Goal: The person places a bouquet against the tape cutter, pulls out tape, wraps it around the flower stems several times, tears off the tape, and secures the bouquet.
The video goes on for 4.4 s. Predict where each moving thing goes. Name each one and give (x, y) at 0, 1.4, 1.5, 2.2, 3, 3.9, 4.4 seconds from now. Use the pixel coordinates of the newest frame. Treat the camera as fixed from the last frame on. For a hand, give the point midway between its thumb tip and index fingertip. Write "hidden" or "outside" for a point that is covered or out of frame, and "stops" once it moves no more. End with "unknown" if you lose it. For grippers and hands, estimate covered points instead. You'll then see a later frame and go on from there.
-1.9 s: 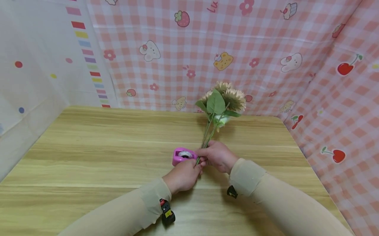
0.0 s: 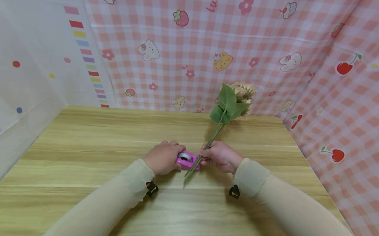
artificial flower bouquet: (224, 119) (223, 119) (224, 119) (228, 123) stops

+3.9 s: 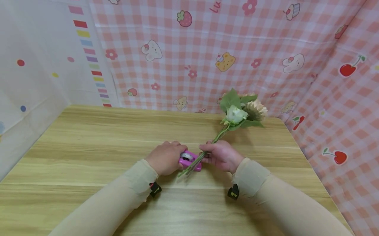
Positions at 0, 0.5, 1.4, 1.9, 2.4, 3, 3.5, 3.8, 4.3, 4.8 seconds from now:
artificial flower bouquet: (232, 125) (232, 123) (233, 125) (234, 128) (236, 129) (237, 131) stops

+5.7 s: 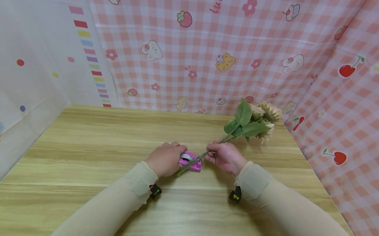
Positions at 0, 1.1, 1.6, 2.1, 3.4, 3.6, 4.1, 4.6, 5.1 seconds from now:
artificial flower bouquet: (239, 131) (240, 133) (240, 134) (242, 136) (242, 136) (242, 137) (242, 139) (242, 135) (243, 134)
right hand: (209, 144) (208, 145) (208, 146) (206, 148) (207, 148) (207, 149) (204, 152) (206, 149) (206, 147)

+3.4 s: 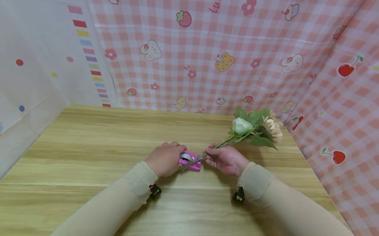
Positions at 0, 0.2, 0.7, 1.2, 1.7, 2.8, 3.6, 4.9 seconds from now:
artificial flower bouquet: (242, 136) (242, 136) (241, 138) (242, 135) (242, 134) (240, 136) (238, 138) (233, 137)
right hand: (206, 147) (206, 148) (204, 152) (205, 149) (206, 146) (203, 150) (202, 151) (198, 153)

